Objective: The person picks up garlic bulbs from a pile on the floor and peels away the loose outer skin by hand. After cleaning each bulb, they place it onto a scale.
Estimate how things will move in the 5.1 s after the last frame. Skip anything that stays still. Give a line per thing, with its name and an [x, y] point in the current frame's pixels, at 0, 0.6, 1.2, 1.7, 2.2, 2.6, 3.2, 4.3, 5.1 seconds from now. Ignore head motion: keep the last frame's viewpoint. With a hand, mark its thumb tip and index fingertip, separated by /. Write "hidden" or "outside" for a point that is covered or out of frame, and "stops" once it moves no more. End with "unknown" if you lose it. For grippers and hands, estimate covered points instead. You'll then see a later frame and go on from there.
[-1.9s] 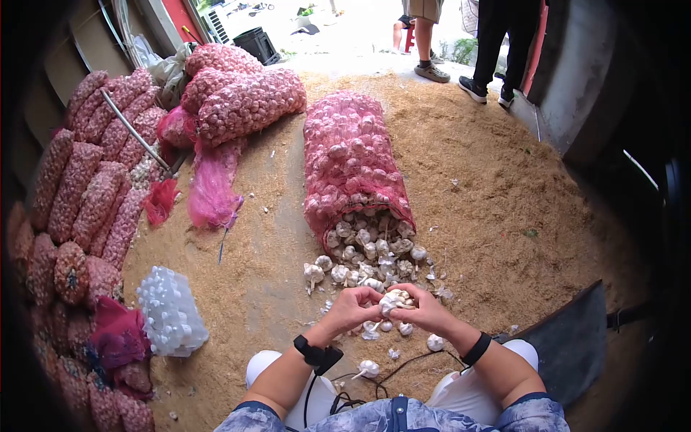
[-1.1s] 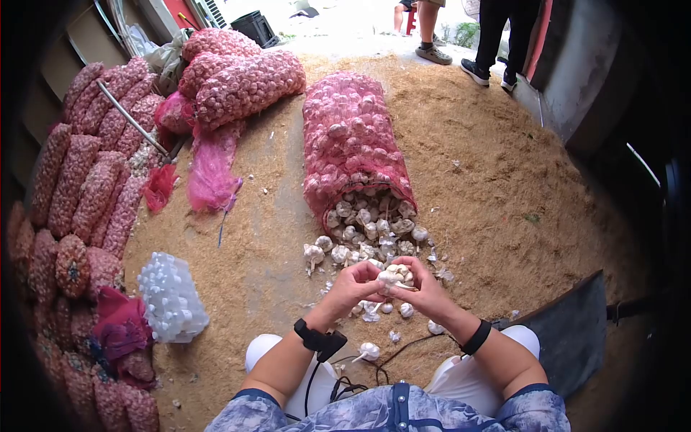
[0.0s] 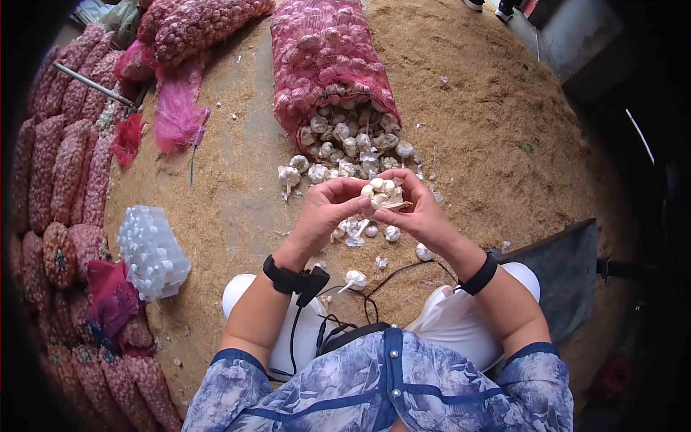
left hand: [367, 201]/[369, 186] [365, 195]/[366, 189] [371, 199]/[373, 179] [369, 201]/[369, 191] [373, 201]/[366, 191] [373, 205]/[374, 197] [382, 213]/[381, 207] [378, 206]/[373, 198] [356, 186]/[369, 191]
right hand: [376, 213]/[381, 180] [394, 183]/[381, 176] [408, 170]/[382, 174] [381, 194]/[377, 181] [393, 179]/[373, 192] [387, 185]/[373, 193] [399, 174]/[379, 184] [409, 170]/[380, 184] [382, 203]/[378, 169]

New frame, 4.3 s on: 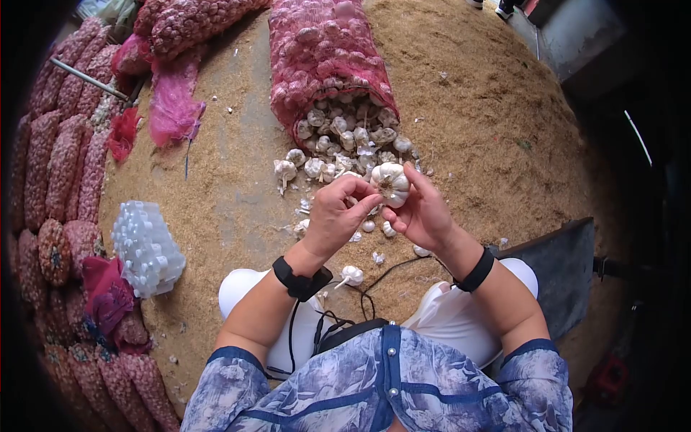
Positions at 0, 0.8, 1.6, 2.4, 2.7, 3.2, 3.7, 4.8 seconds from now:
cream garlic bulb with exposed cloves: [390, 185] [381, 179] [392, 165] [372, 164] [368, 166] [348, 173] [465, 153] [546, 252]
left hand: [378, 200]/[373, 192] [356, 179]/[369, 185] [361, 174]/[360, 166] [376, 180]/[367, 148] [366, 173]/[366, 148] [336, 161]/[352, 163] [358, 188]/[363, 175] [352, 192]/[352, 183]
right hand: [409, 163]/[380, 178] [382, 197]/[378, 162] [406, 157]/[388, 161] [386, 164]/[373, 157] [390, 164]/[386, 168] [401, 159]/[405, 138] [458, 163]/[467, 145] [545, 265]/[561, 253]

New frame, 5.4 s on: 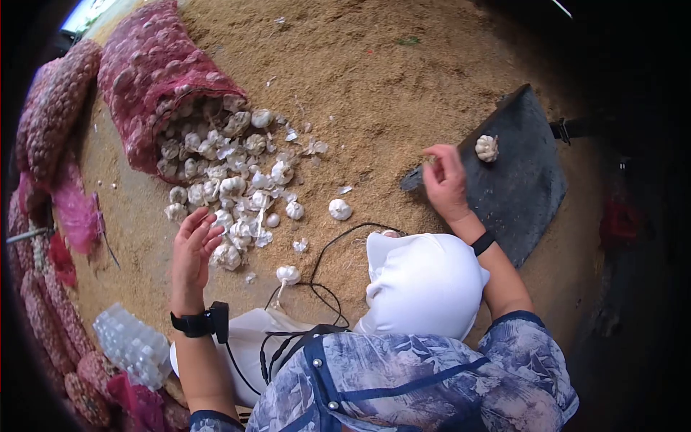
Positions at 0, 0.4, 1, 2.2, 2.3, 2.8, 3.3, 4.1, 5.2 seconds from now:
smooth white garlic bulb: [340, 210] [337, 208] [238, 219] [225, 234] [229, 233] [222, 226] [229, 227] [225, 229] [221, 220]
left hand: [206, 223]/[205, 209] [216, 236]/[214, 222] [206, 238]/[210, 215] [193, 242]/[189, 240] [194, 241]/[189, 243] [189, 234]/[189, 234] [191, 232]/[194, 227] [193, 243]/[197, 237] [196, 235]/[197, 228]
right hand: [425, 169]/[428, 149] [340, 220]/[328, 203] [225, 253]/[205, 208] [209, 261]/[197, 220] [213, 260]/[199, 223] [198, 251]/[197, 227] [209, 209]/[207, 234] [194, 203]/[208, 248] [198, 205]/[200, 226]

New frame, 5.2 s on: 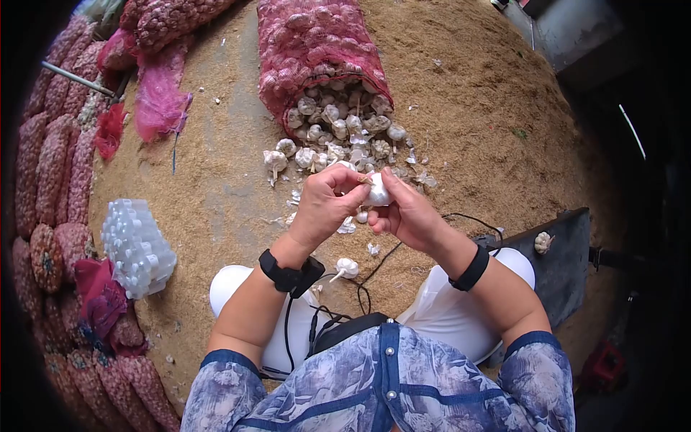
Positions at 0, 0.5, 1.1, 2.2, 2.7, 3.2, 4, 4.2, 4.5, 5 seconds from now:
smooth white garlic bulb: [377, 190] [375, 192] [371, 197] [423, 170] [453, 168] [457, 181] [400, 212] [391, 217] [392, 213] [380, 206]
left hand: [366, 188]/[366, 184] [361, 186]/[359, 188] [353, 179]/[355, 182] [343, 301]/[341, 259] [366, 308]/[374, 303] [348, 314]/[358, 311] [375, 221]/[375, 207] [383, 213]/[381, 201] [379, 209]/[376, 207] [368, 192]/[364, 196]
right hand: [389, 168]/[368, 184] [388, 168]/[364, 188] [386, 162]/[354, 191] [429, 138]/[395, 176] [460, 138]/[427, 167] [465, 152]/[436, 181] [413, 178]/[390, 210] [401, 180]/[379, 212] [402, 177]/[376, 210] [392, 177]/[371, 216]

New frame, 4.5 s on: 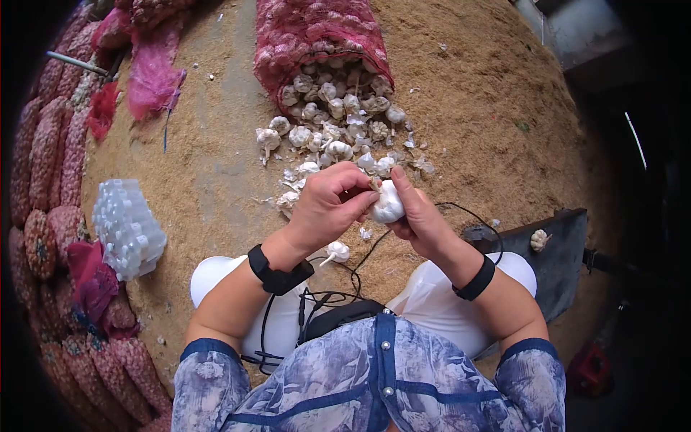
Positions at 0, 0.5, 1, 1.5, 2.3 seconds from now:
smooth white garlic bulb: [387, 202] [375, 195] [391, 190] [388, 224] hidden
left hand: [373, 197]/[370, 195] [362, 179]/[358, 183] [377, 201]/[376, 148] [391, 214]/[410, 205] unknown
right hand: [400, 165]/[370, 197] [389, 164]/[365, 205] [406, 154]/[375, 177] [415, 179]/[373, 215] unknown

